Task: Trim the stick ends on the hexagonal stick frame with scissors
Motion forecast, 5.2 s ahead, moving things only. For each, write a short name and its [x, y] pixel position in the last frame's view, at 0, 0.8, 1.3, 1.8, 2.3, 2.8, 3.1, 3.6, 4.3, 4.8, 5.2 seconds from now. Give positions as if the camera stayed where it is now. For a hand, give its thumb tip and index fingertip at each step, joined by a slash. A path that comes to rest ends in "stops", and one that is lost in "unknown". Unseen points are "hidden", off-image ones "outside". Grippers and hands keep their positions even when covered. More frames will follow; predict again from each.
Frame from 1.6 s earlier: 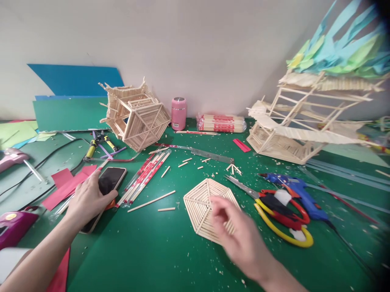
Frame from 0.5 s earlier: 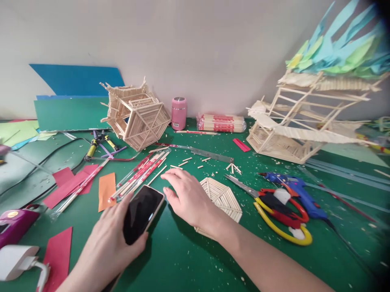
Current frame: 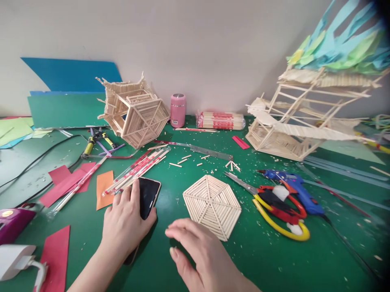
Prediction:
black smartphone: [140, 215] [138, 211] [136, 219] [135, 221] [135, 216] [135, 216] [135, 217] [135, 217] [135, 217] [134, 217] [136, 213]
left hand: [150, 204]/[135, 180] [150, 197]/[133, 179] [123, 210]/[117, 202] [116, 214]/[113, 204] [109, 211]/[112, 206] [110, 213]/[113, 206] [111, 213]/[113, 207] [113, 213]/[113, 206] [114, 213]/[114, 206] [114, 213]/[115, 206] [119, 207]/[120, 202]
right hand: [176, 247]/[164, 233] [178, 247]/[166, 231] [147, 233]/[150, 203] [140, 253]/[123, 225] [159, 218]/[146, 195] [144, 220]/[135, 194] [143, 222]/[132, 196] [156, 211]/[146, 187] [155, 217]/[143, 193] [212, 222]/[205, 198] [236, 226]/[237, 202]

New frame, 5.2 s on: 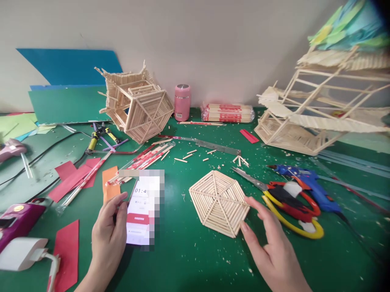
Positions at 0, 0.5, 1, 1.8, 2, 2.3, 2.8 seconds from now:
left hand: [125, 204]/[127, 197] [140, 216]/[125, 197] [150, 228]/[126, 202] [148, 228]/[144, 211] [149, 228]/[148, 211] [148, 227]/[144, 206] [146, 222]/[142, 200]

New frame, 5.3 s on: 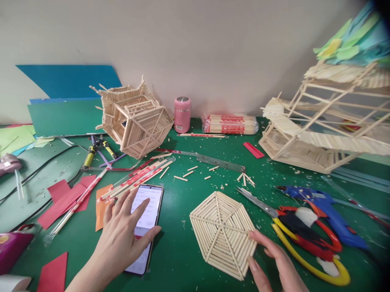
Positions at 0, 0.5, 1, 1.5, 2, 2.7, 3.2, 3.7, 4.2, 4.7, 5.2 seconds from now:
left hand: [154, 221]/[149, 200] [154, 224]/[148, 204] [150, 226]/[147, 205] [155, 215]/[150, 196] [152, 229]/[148, 207] [150, 230]/[148, 208] [151, 223]/[146, 201] [152, 220]/[148, 200] [149, 229]/[146, 207] [152, 222]/[147, 200] [152, 221]/[147, 201]

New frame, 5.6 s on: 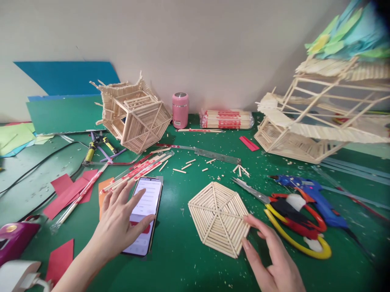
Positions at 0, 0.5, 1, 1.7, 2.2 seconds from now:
left hand: [150, 211]/[145, 191] [153, 208]/[148, 189] [151, 219]/[147, 198] [150, 218]/[145, 197] [151, 209]/[146, 191]
right hand: [247, 239]/[246, 219] [247, 240]/[244, 219] [243, 243]/[238, 223] stops

